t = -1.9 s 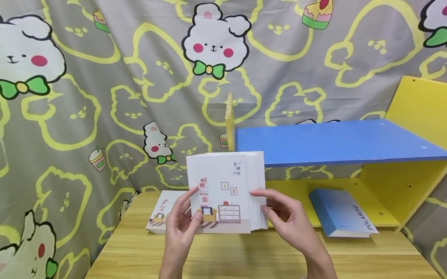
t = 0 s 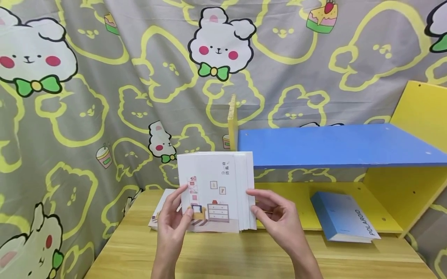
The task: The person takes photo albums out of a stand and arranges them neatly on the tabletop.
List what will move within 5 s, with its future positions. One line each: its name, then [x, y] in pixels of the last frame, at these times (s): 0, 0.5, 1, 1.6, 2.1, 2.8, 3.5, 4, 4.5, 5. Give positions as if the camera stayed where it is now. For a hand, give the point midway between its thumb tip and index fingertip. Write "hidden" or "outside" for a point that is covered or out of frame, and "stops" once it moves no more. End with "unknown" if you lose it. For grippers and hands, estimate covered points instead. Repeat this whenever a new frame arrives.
white photo album with dresser illustration: [216, 192] [214, 193] [209, 194] [203, 196] [199, 195] [194, 197] [191, 198] [187, 201] [183, 206] [179, 211]
left hand: [188, 198] [186, 199] [181, 201] [175, 202] [172, 201] [164, 202] [164, 202] [160, 205] [157, 210] [154, 213]
right hand: [250, 202] [247, 203] [243, 203] [236, 204] [231, 202] [224, 203] [220, 204] [215, 207] [210, 211] [205, 217]

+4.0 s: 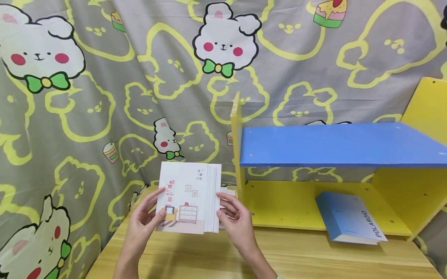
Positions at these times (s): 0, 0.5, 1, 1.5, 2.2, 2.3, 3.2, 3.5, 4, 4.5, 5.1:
white photo album with dresser illustration: [189, 198] [185, 202] [182, 207] [180, 212] [173, 220] [173, 220] [167, 231] [167, 235] [163, 241] [162, 244] [159, 250]
left hand: [163, 201] [160, 205] [157, 208] [156, 213] [150, 224] [149, 224] [145, 232] [144, 236] [141, 242] [140, 245] [137, 253]
right hand: [217, 204] [212, 208] [207, 214] [204, 218] [198, 225] [197, 226] [193, 235] [192, 238] [188, 245] [186, 249] [183, 255]

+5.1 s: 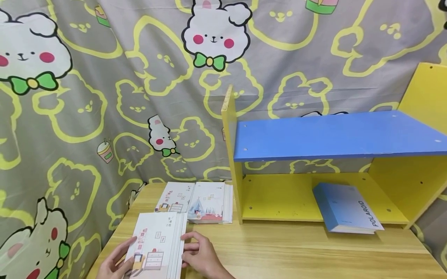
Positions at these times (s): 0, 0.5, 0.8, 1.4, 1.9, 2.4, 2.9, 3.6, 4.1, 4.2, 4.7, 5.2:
right hand: [180, 251] [177, 256] [177, 257] [174, 260] [173, 263] [174, 264] [175, 263] [177, 263] [176, 261] [177, 260] [178, 261] [180, 260]

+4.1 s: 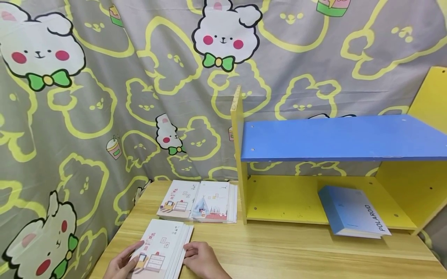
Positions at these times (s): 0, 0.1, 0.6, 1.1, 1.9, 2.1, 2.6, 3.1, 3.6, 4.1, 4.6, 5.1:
left hand: [140, 253] [140, 254] [140, 253] [142, 252] [141, 244] [145, 242] [154, 233] [161, 224] [169, 214] [179, 209] [187, 207] [195, 202]
right hand: [181, 258] [181, 257] [182, 258] [185, 258] [189, 249] [191, 245] [195, 239] [198, 231] [203, 224] [207, 217] [212, 214] [216, 212]

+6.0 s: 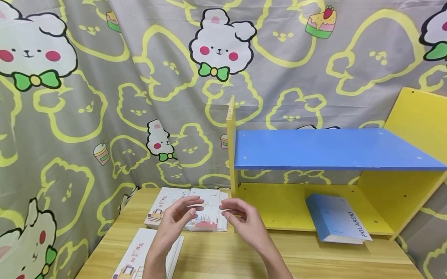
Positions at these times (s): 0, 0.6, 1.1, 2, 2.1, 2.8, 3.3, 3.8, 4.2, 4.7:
left hand: [197, 206] [210, 204] [216, 203] [226, 206] [227, 206] [236, 209] [244, 210] [251, 208] [255, 206] [260, 205]
right hand: [222, 211] [237, 202] [245, 200] [255, 205] [256, 206] [266, 208] [273, 210] [278, 207] unknown

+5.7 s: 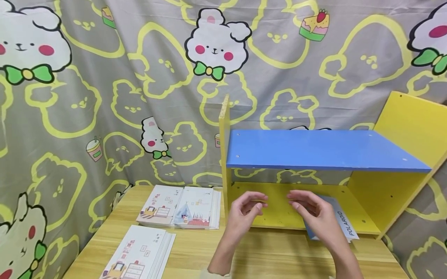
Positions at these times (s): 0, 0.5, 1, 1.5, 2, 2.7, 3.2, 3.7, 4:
left hand: [265, 202] [270, 204] [277, 205] [283, 208] [286, 213] [294, 223] [299, 230] [299, 233] [301, 234]
right hand: [292, 200] [302, 199] [316, 199] [326, 200] [333, 201] [339, 204] [345, 207] [350, 209] [352, 211]

